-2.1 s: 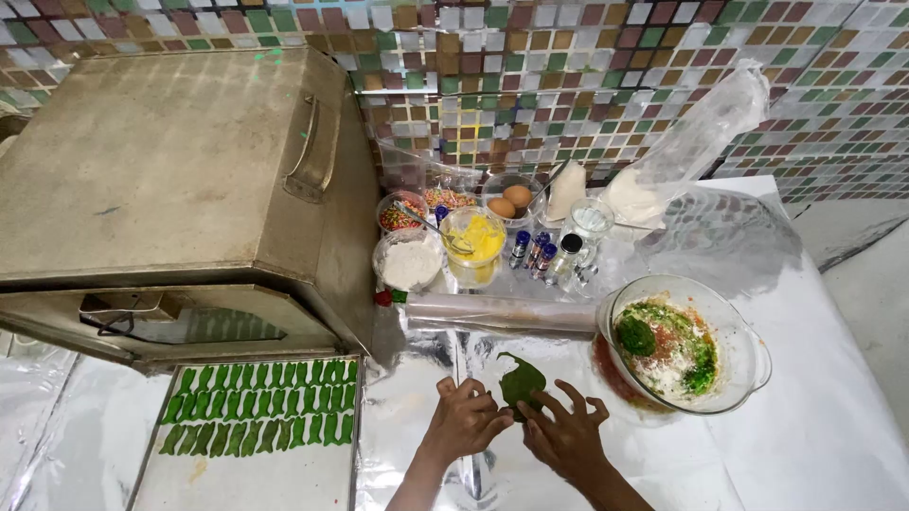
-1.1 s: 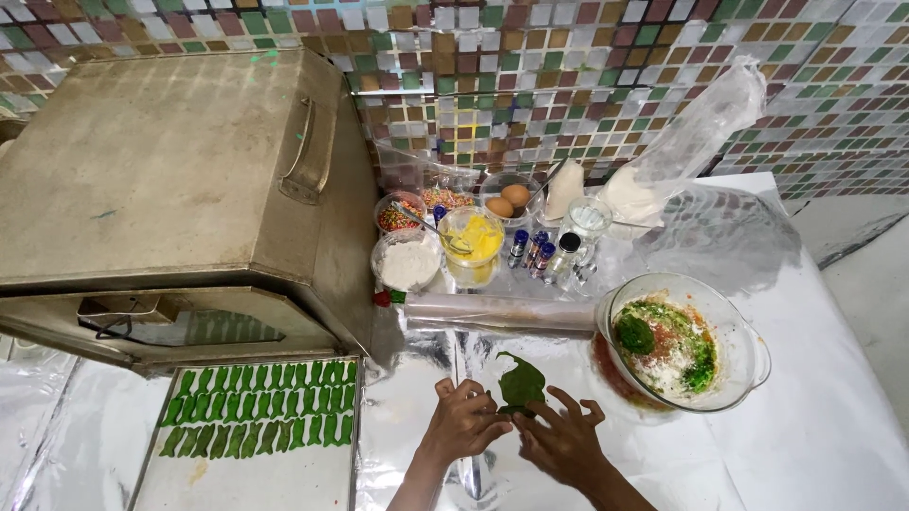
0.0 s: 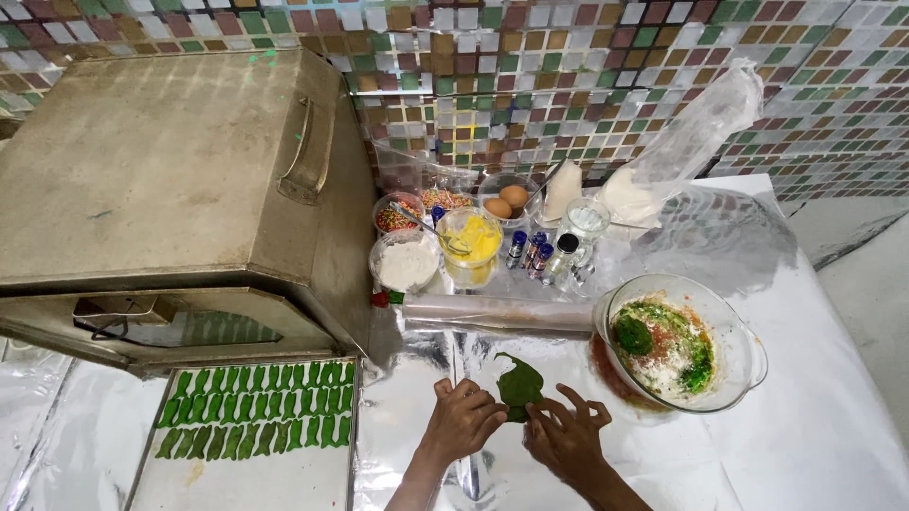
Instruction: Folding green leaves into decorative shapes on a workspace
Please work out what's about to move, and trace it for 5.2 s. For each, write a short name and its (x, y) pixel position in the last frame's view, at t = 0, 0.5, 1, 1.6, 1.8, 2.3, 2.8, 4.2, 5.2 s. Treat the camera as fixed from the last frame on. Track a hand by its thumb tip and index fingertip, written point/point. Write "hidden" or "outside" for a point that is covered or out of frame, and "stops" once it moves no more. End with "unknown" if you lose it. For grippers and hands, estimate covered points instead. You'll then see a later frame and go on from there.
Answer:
left hand: (505, 410)/(504, 412) (508, 419)/(511, 411) (514, 421)/(510, 417) (515, 414)/(509, 413) (512, 407)/(508, 409) (466, 377)/(464, 374) (511, 424)/(511, 415) (500, 408)/(499, 407) (501, 405)/(502, 406)
right hand: (534, 419)/(527, 411) (529, 420)/(520, 402) (546, 407)/(536, 386) (543, 404)/(532, 394) (544, 407)/(531, 395) (524, 425)/(524, 416) (531, 416)/(529, 415) (516, 425)/(520, 417) (536, 414)/(536, 414)

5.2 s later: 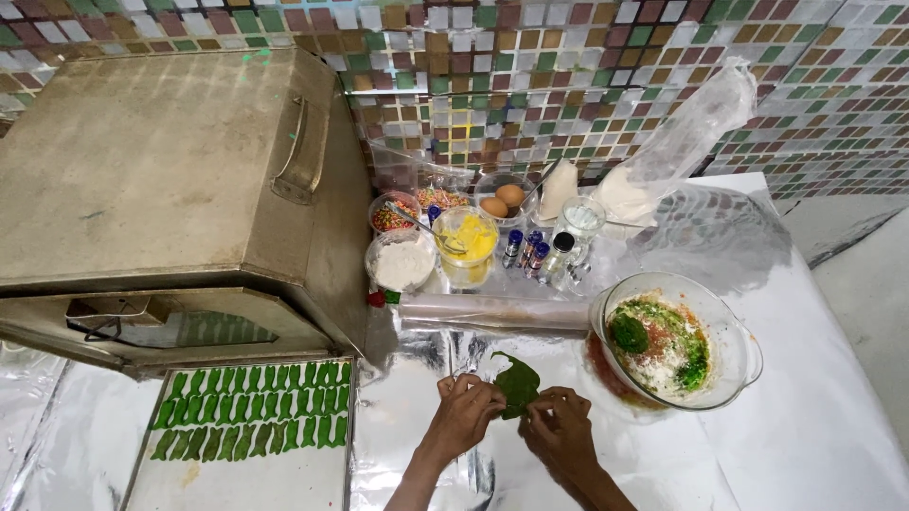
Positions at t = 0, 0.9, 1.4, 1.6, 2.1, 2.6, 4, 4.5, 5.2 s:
left hand: (498, 404)/(499, 405) (519, 425)/(511, 404) (490, 406)/(498, 411) (484, 406)/(498, 402) (488, 404)/(494, 403) (491, 398)/(493, 398) (525, 408)/(524, 405) (526, 413)/(519, 396) (525, 400)/(512, 387)
right hand: (533, 413)/(533, 413) (543, 410)/(546, 403) (534, 411)/(529, 402) (536, 412)/(529, 403) (511, 423)/(512, 409) (504, 420)/(509, 408) (539, 411)/(536, 407) (536, 412)/(534, 406) (533, 396)/(542, 383)

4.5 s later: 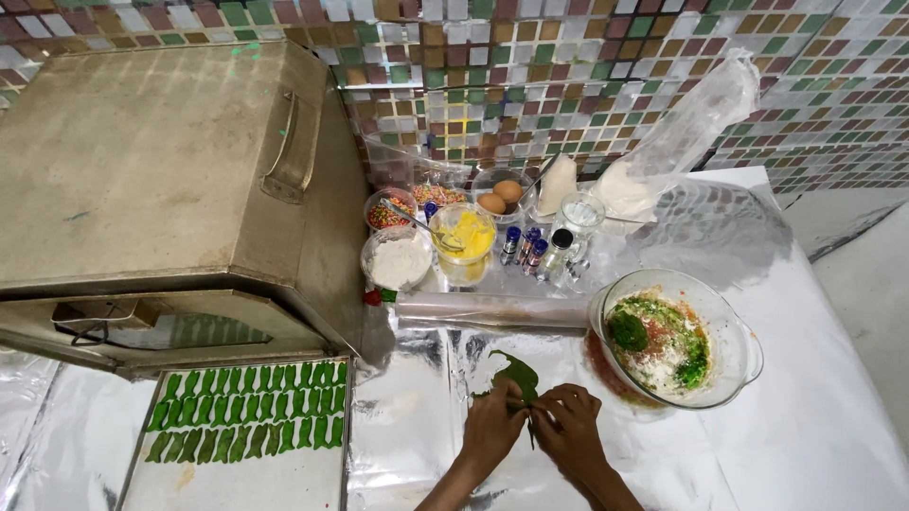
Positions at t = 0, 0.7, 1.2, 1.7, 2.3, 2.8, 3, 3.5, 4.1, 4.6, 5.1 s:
small green leaf-like strip: hidden (504, 399) (504, 403) (505, 404) (506, 398) (505, 396) (505, 397) (505, 399) (505, 398) (482, 392) (350, 404)
thin stick tool: (531, 429) (528, 420) (528, 421) (529, 420) (538, 415) (533, 405) (535, 408) (531, 409) (536, 409) (543, 409) (542, 414)
left hand: (524, 413)/(517, 396) (523, 399)/(510, 386) (525, 412)/(510, 386) (527, 409)/(511, 386) (510, 390)/(513, 380) (505, 385)/(510, 377) (506, 387)/(511, 377) (505, 384)/(512, 381) (506, 384)/(513, 380) (494, 401)/(491, 382) (371, 405)/(373, 393)
right hand: (534, 411)/(532, 406) (531, 396)/(541, 382) (528, 403)/(537, 385) (530, 401)/(537, 388) (539, 401)/(534, 388) (524, 402)/(518, 388) (522, 405)/(520, 386) (529, 399)/(528, 389) stops

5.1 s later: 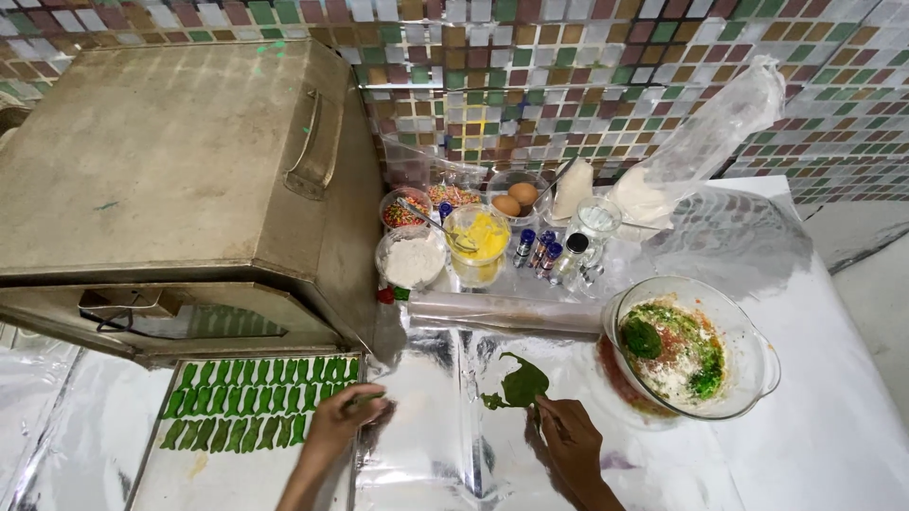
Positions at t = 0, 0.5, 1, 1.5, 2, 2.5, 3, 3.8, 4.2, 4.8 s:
small green leaf-like strip: (361, 402) (324, 448) (326, 460) (338, 451) (323, 496) (341, 471) (341, 465) stops
left hand: (382, 404)/(383, 392) (323, 462)/(321, 440) (323, 477)/(330, 447) (343, 463)/(335, 444) (329, 506)/(324, 459) (337, 482)/(341, 434) (340, 464)/(331, 424) (340, 459)/(328, 423) (338, 463)/(336, 432) (362, 442)/(366, 424)

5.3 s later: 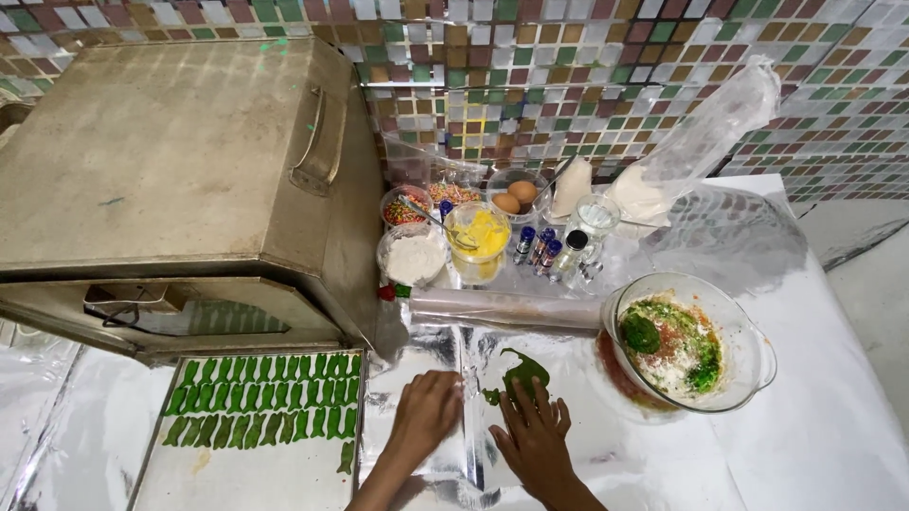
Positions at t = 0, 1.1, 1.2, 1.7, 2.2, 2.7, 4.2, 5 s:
left hand: (455, 396)/(460, 379) (528, 405)/(514, 352) (525, 410)/(515, 353) (520, 407)/(507, 354) (516, 405)/(509, 357) (516, 411)/(510, 354) (519, 408)/(509, 351) (517, 401)/(509, 353)
right hand: (492, 430)/(501, 394) (532, 408)/(529, 388) (532, 406)/(529, 388) (528, 408)/(527, 393) (529, 404)/(527, 395) (530, 407)/(528, 389) (528, 401)/(526, 381) (525, 397)/(521, 383)

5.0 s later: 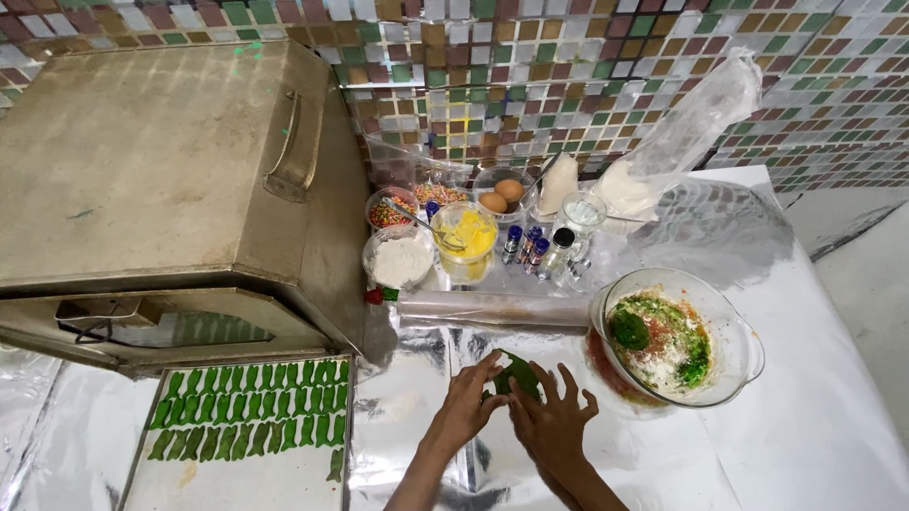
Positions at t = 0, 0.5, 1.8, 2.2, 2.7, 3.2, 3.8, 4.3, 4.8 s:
left hand: (508, 400)/(499, 353) (509, 401)/(503, 354) (504, 392)/(503, 370) (488, 384)/(500, 368) (483, 384)/(500, 366) (486, 384)/(500, 367) (504, 394)/(502, 370) stops
right hand: (516, 396)/(511, 382) (517, 400)/(511, 380) (517, 407)/(512, 396) (513, 411)/(507, 402) (508, 408)/(502, 385) (518, 404)/(510, 378) (521, 401)/(513, 375) stops

